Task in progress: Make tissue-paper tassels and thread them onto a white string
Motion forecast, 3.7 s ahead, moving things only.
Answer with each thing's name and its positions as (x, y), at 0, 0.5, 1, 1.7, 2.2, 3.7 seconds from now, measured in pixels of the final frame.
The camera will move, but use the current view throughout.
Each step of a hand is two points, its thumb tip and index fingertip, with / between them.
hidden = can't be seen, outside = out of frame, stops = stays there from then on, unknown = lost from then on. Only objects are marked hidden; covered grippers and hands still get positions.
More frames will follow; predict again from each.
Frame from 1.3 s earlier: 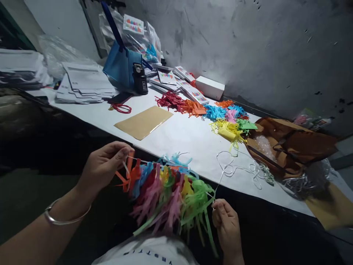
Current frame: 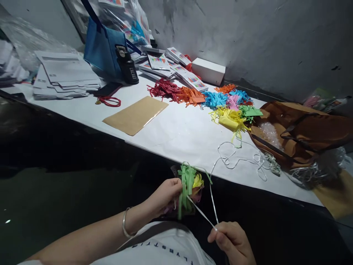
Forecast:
multicolored tissue tassel garland on white string: (189, 190) (199, 206) (180, 185) (180, 173) (183, 196) (176, 197)
right hand: (217, 232)/(209, 241) (235, 235)/(224, 247) (255, 207)/(248, 212) (210, 206)/(201, 217) (185, 205)/(183, 222) (252, 221)/(251, 245)

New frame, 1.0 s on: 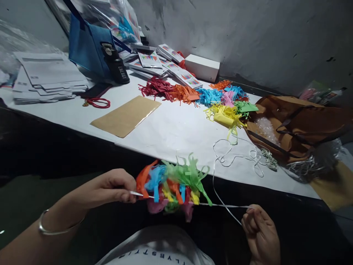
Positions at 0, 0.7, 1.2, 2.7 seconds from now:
multicolored tissue tassel garland on white string: (172, 188) (173, 175) (175, 199) (166, 201)
left hand: (141, 190)/(138, 197) (173, 188)/(175, 195) (160, 208)/(166, 211) (180, 190)/(173, 196)
right hand: (251, 205)/(245, 210) (204, 207)/(196, 219) (177, 208)/(176, 226) (244, 224)/(245, 248)

